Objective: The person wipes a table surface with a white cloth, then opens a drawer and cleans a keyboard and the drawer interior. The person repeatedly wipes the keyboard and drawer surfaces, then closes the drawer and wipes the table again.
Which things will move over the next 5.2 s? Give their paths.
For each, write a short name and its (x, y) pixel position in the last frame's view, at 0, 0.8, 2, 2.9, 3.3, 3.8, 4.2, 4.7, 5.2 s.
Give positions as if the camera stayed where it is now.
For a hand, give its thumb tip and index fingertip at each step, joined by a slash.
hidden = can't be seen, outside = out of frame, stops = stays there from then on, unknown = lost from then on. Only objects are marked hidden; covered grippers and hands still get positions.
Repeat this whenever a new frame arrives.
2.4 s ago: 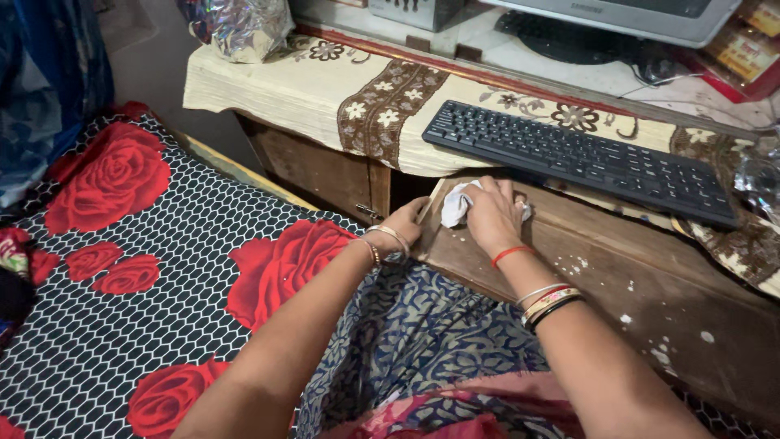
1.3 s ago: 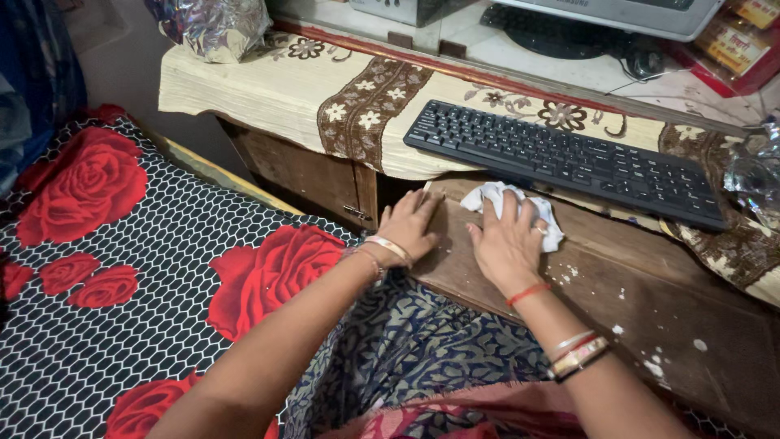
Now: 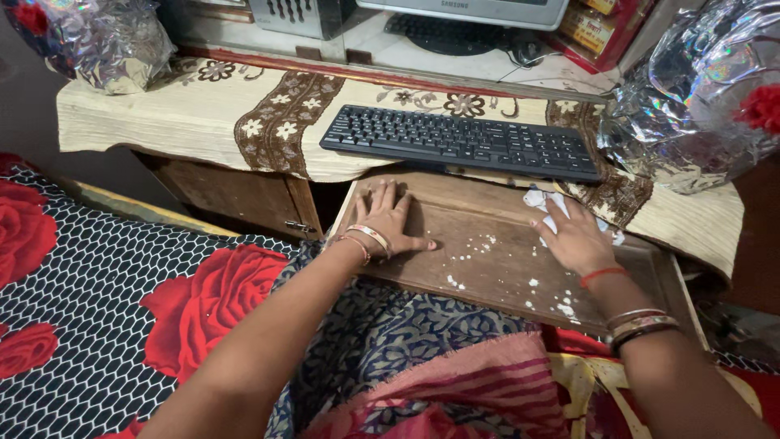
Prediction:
white cloth: (558, 212) (449, 200) (455, 188) (576, 218) (653, 218) (609, 242) (555, 216) (643, 251) (649, 269)
left hand: (435, 251)/(404, 193) (426, 229)/(414, 177) (420, 176)/(415, 175) (472, 240)/(456, 206) (468, 246)/(453, 208) (484, 256)/(469, 211) (485, 267)/(477, 212) (473, 276)/(477, 216) (428, 246)/(417, 198)
right hand: (533, 220)/(549, 198) (502, 217)/(480, 207) (513, 203)/(486, 190) (599, 232)/(588, 216) (687, 203)/(688, 191) (591, 233)/(593, 215) (511, 219)/(509, 205) (600, 245)/(598, 222) (598, 272)/(609, 250)

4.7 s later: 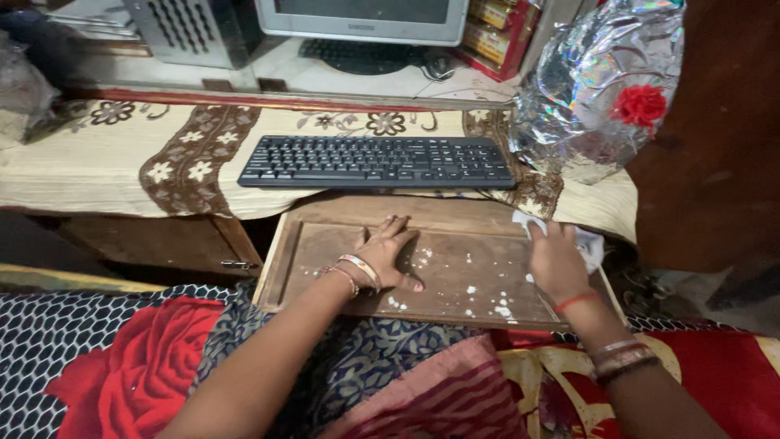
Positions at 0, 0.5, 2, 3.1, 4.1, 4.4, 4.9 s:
white cloth: (570, 244) (578, 260) (304, 291) (301, 278) (406, 284) (390, 262) (366, 249)
left hand: (419, 293)/(415, 232) (371, 270)/(355, 221) (282, 265)/(289, 229) (254, 248)/(250, 233) (301, 267)/(304, 226) (310, 272)/(302, 225) (307, 271)/(301, 228)
right hand: (533, 243)/(529, 221) (534, 270)/(541, 247) (319, 310)/(284, 307) (260, 290)/(260, 270) (394, 298)/(367, 286) (352, 285)/(350, 249) (335, 266)/(328, 239)

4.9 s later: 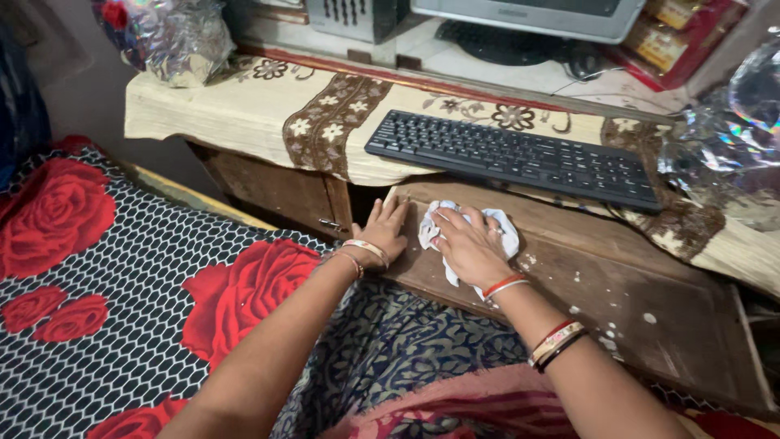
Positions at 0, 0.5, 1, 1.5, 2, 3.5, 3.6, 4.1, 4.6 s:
white cloth: (469, 237) (573, 270) (700, 316) (701, 363) (644, 351) (534, 310) (569, 316) (513, 295) (532, 305)
left hand: (404, 243)/(406, 202) (463, 259)/(457, 212) (485, 294)/(482, 231) (486, 293)/(482, 232) (470, 306)/(480, 234) (472, 307)/(483, 237) (472, 307)/(483, 237) (463, 306)/(478, 236) (436, 286)/(426, 211)
right hand: (435, 245)/(433, 218) (541, 262)/(536, 243) (663, 294)/(678, 282) (661, 333)/(679, 322) (617, 317)/(604, 326) (514, 301)/(500, 292) (530, 301)/(517, 293) (494, 288)/(485, 280) (514, 289)/(504, 279)

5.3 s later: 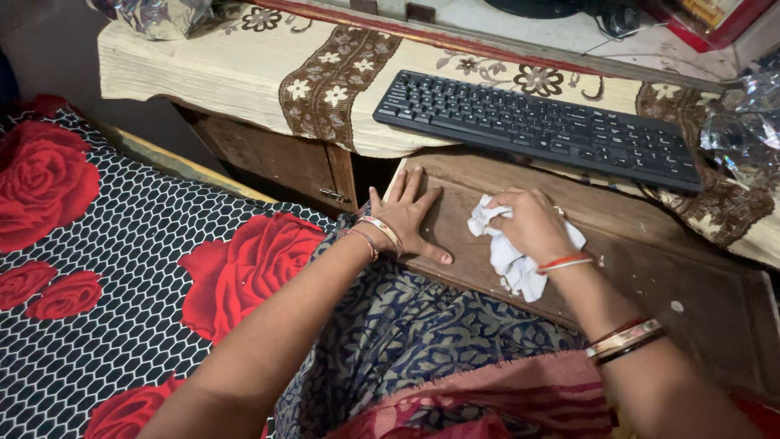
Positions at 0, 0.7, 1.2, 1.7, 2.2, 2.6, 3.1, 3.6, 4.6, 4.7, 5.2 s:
white cloth: (518, 248) (473, 224) (465, 238) (461, 274) (597, 327) (652, 349) (482, 278) (519, 300) (737, 344) (726, 328) (598, 277)
left hand: (446, 268)/(435, 187) (442, 261)/(429, 172) (443, 220)/(421, 167) (426, 229)/(433, 197) (452, 252)/(431, 190) (456, 251)/(433, 190) (443, 235)/(432, 192) (450, 251)/(432, 195) (509, 303)/(507, 222) (509, 304)/(506, 222) (506, 301)/(503, 216)
right hand: (491, 225)/(489, 210) (437, 222)/(430, 206) (424, 233)/(422, 210) (428, 285)/(416, 275) (568, 336)/(553, 316) (628, 360)/(604, 331) (446, 291)/(434, 273) (485, 306)/(470, 284) (702, 305)/(711, 286) (683, 288)/(698, 271) (556, 250)/(569, 225)

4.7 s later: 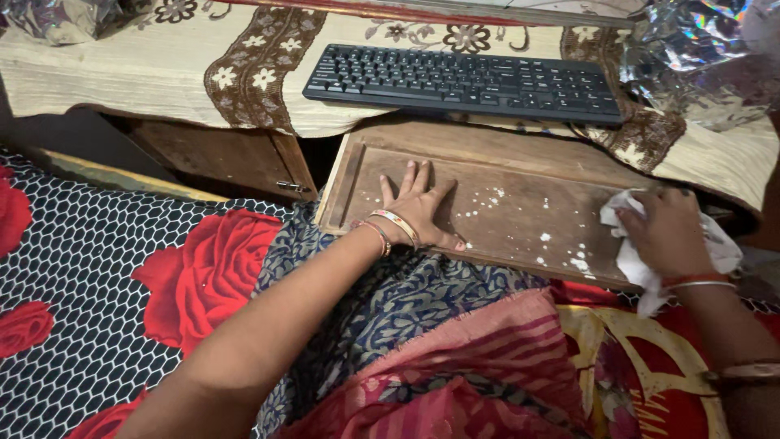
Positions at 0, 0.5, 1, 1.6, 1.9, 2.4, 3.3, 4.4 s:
white cloth: (661, 244) (542, 217) (452, 194) (416, 193) (393, 207) (376, 149) (374, 140) (385, 155)
left hand: (461, 256)/(450, 180) (458, 253)/(446, 174) (414, 232)/(392, 148) (379, 182)/(351, 128) (354, 148)/(342, 115) (361, 146)/(347, 120) (307, 149)/(326, 159) (312, 135)/(323, 142)
right hand: (621, 215)/(632, 198) (501, 198)/(510, 173) (402, 185)/(406, 161) (381, 191)/(371, 168) (376, 181)/(358, 169) (380, 117)/(378, 98) (326, 166)/(331, 158) (340, 176)/(336, 156)

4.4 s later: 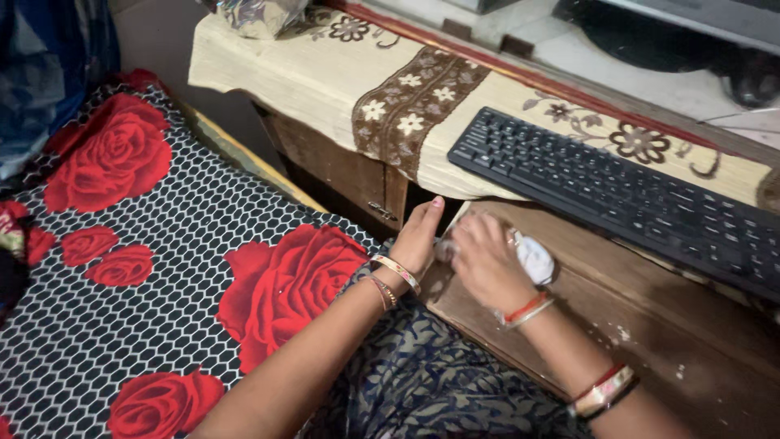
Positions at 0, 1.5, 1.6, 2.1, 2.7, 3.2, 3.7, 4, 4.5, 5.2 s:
white cloth: (512, 254) outside outside (613, 358) (544, 284) (524, 244) (551, 262) (667, 324) (744, 377) outside
left hand: (437, 200)/(440, 203) (568, 385)/(563, 293) (568, 384)/(564, 292) (572, 323)/(557, 278) (475, 239)/(466, 211) (468, 245)/(466, 211) (478, 247)/(474, 210) (481, 247)/(485, 213) stops
right hand: (453, 256)/(456, 234) (746, 420)/outside (731, 430)/outside (543, 345)/(581, 306) (559, 296)/(551, 258) (492, 252)/(492, 215) (528, 259)/(531, 230) (626, 309)/(644, 279) (690, 357)/(716, 332) (771, 427)/outside

